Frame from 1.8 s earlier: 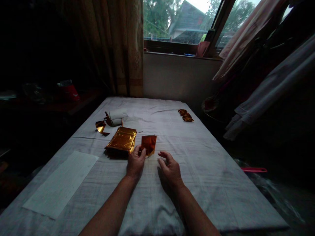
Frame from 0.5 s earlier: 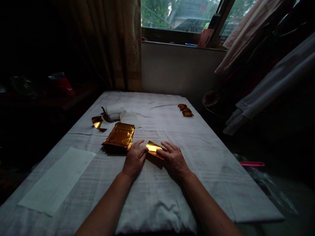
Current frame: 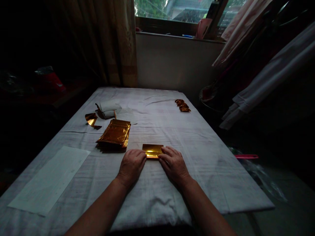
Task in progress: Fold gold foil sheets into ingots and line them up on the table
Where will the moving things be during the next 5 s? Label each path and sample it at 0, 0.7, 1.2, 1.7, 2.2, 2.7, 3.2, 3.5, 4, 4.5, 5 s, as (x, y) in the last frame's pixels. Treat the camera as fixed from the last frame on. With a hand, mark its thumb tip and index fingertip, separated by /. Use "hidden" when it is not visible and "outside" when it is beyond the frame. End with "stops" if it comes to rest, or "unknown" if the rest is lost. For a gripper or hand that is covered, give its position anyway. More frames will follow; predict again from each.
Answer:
gold foil sheet: (153, 152) (154, 149) (154, 148) (155, 147) (155, 148) (148, 147) stops
left hand: (146, 158)/(147, 158) (144, 152)/(142, 154) (146, 150)/(142, 153) (155, 160)/(158, 156) (159, 167)/(162, 155) (151, 163)/(153, 152) (142, 161)/(144, 150) (140, 161)/(141, 150) (139, 161)/(141, 151) stops
right hand: (161, 159)/(158, 157) (164, 153)/(163, 155) (164, 153)/(163, 153) (165, 153)/(164, 152) (165, 152)/(163, 153) (162, 154)/(159, 149) (156, 159)/(153, 151) (154, 159)/(151, 150) (151, 160)/(148, 151) (158, 151)/(158, 142) (155, 151)/(155, 141)

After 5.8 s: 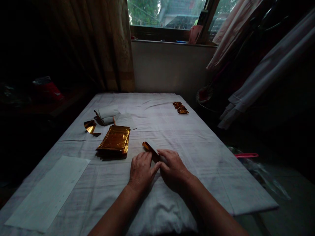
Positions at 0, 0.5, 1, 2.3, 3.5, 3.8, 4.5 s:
gold foil sheet: (152, 151) (158, 145) (157, 159) (157, 161) stops
left hand: (160, 162)/(154, 155) (156, 154)/(159, 151) (147, 156)/(154, 156) (148, 158)/(146, 161) (147, 169)/(150, 163) (144, 170)/(147, 163) (145, 165)/(147, 164)
right hand: (161, 162)/(155, 152) (165, 160)/(158, 153) (167, 158)/(163, 150) (164, 155)/(166, 160) (164, 171)/(162, 158) (159, 171)/(160, 156) (163, 173)/(162, 157)

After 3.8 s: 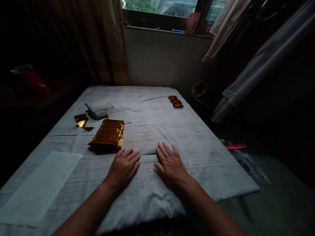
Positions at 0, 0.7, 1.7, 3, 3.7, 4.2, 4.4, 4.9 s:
gold foil sheet: (148, 155) (149, 154) (153, 152) (149, 145) (148, 147) (146, 144) (147, 144) (145, 141)
left hand: (138, 162)/(142, 156) (139, 158)/(141, 156) (143, 151)/(145, 147) (147, 155)/(148, 147) (145, 154)/(145, 152) (139, 146)/(141, 140) (140, 149)/(145, 141) (150, 159)/(152, 147)
right hand: (154, 163)/(154, 149) (158, 164)/(157, 150) (163, 151)/(160, 143) (158, 141)/(156, 134) (155, 154)/(151, 150) (154, 145)/(153, 146) stops

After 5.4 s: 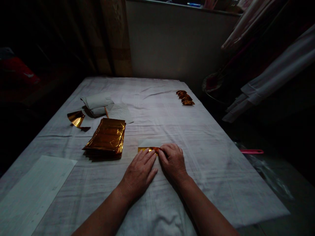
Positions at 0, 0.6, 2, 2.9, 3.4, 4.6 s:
left hand: (156, 168)/(157, 155) (155, 168)/(158, 155) (149, 169)/(153, 156) (139, 168)/(141, 156) (137, 167)/(140, 155) (141, 165)/(145, 154)
right hand: (160, 150)/(159, 153) (160, 151)/(159, 144) (159, 147)/(160, 139) (159, 148)/(159, 146) (156, 145)/(155, 142) (148, 165)/(147, 149)

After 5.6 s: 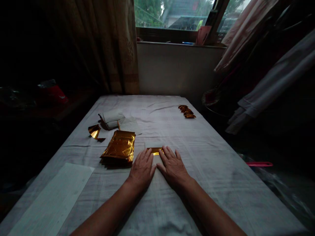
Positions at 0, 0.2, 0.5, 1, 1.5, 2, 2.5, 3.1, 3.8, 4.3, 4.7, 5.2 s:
gold foil sheet: (155, 149) (155, 145) (156, 142) (156, 143) (154, 143) (154, 145) (158, 143) (153, 146) (153, 146) (155, 146) stops
left hand: (154, 164)/(154, 155) (155, 157)/(155, 150) (153, 157)/(156, 148) (158, 157)/(159, 148) (156, 161)/(154, 150) (154, 163)/(151, 151) (153, 161)/(149, 151) (159, 161)/(156, 147) (159, 162)/(155, 148) (151, 156)/(153, 152) (150, 154)/(152, 152) (154, 153)/(153, 155)
right hand: (157, 163)/(159, 150) (159, 156)/(159, 145) (157, 157)/(153, 146) (160, 156)/(160, 146) (160, 156)/(159, 145) (161, 156)/(159, 146) (163, 155)/(163, 144) (159, 156)/(156, 146) (162, 158)/(159, 146) (165, 153)/(162, 145) (165, 153)/(162, 144) (155, 154)/(154, 154)

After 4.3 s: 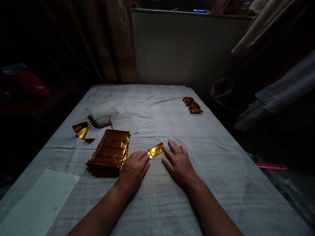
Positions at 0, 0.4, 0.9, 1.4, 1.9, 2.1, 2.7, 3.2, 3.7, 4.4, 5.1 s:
left hand: (148, 162)/(150, 156) (147, 160)/(150, 157) (151, 160)/(151, 161) (148, 161)/(148, 160) (147, 160)/(147, 160) (146, 159)/(146, 161) (146, 156)/(144, 159) (145, 156)/(144, 160) (145, 157)/(146, 158) stops
right hand: (165, 158)/(162, 147) (165, 157)/(162, 146) (153, 160)/(151, 159) (155, 158)/(152, 156) (154, 158)/(151, 157) (154, 157)/(152, 157) (155, 156)/(153, 156) (150, 156)/(152, 156) (155, 155)/(153, 156) (155, 155)/(153, 156) (153, 155)/(153, 157)

